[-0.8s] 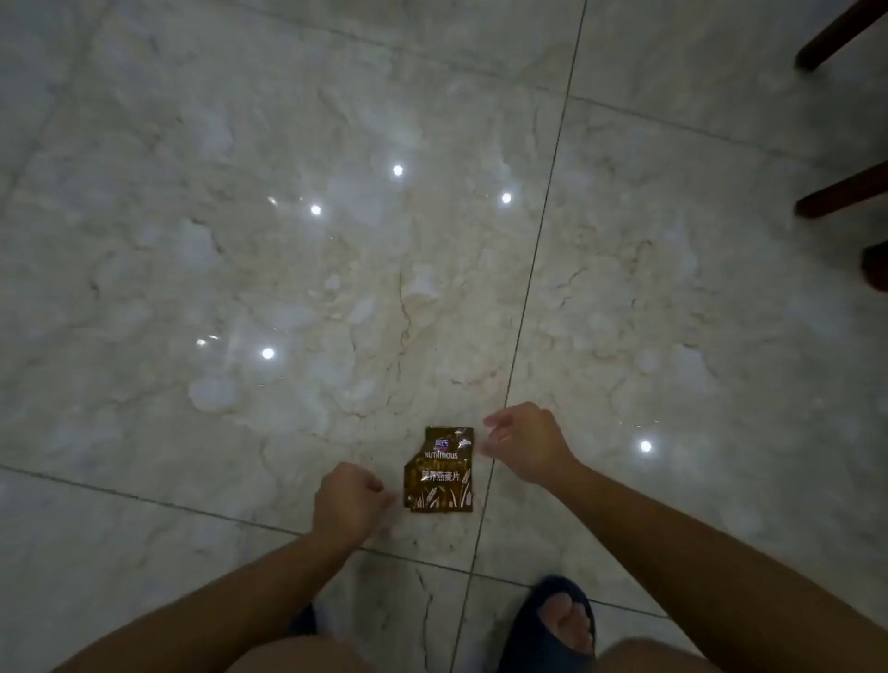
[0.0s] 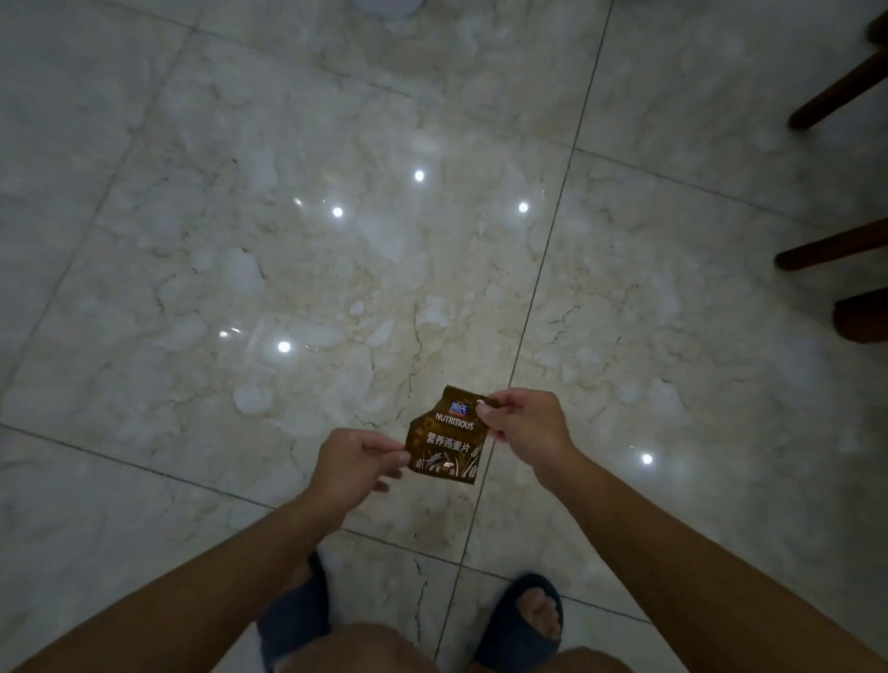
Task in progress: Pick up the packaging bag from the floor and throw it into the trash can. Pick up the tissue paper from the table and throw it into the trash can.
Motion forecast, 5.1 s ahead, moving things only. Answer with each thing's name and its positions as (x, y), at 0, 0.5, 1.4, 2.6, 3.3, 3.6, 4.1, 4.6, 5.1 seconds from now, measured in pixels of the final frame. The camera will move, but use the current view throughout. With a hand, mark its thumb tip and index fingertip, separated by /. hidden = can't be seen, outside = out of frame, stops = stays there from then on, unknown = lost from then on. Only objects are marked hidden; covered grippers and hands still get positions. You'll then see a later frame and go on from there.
brown oatmeal packaging bag: (450, 437) hidden hidden outside outside outside outside hidden hidden

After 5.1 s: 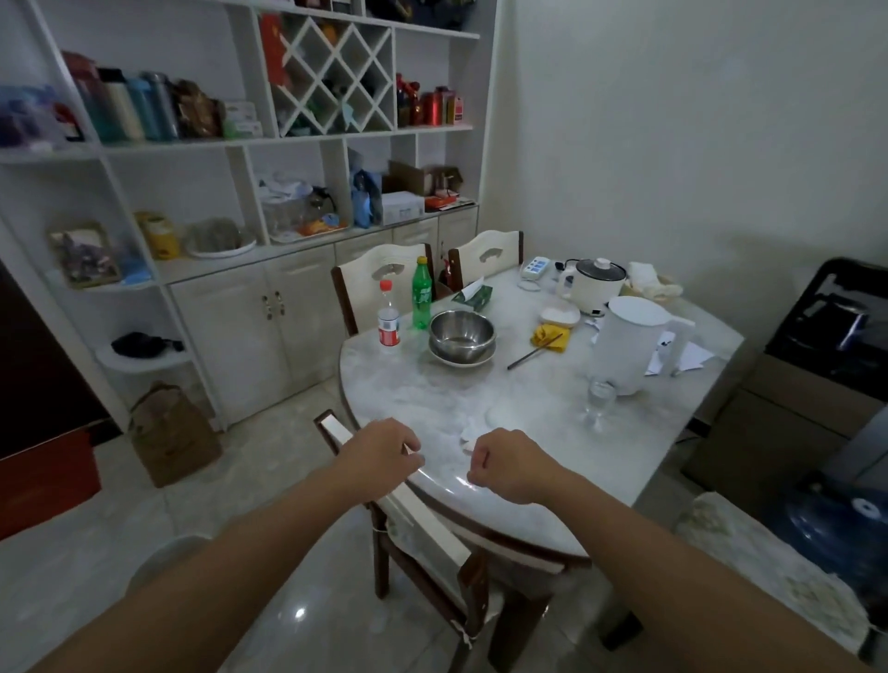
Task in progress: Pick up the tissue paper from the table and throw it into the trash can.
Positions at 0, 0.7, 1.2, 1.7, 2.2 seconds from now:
crumpled white tissue: (470, 438) (473, 428) (470, 444) (394, 410) (185, 428)
left hand: (423, 455)/(419, 447) (443, 431)/(440, 414) (444, 437)/(434, 425) (377, 403)/(371, 394) (100, 458)/(95, 460)
right hand: (473, 473)/(483, 477) (469, 429)/(475, 409) (476, 431)/(471, 428) (387, 402)/(387, 403) (169, 424)/(181, 420)

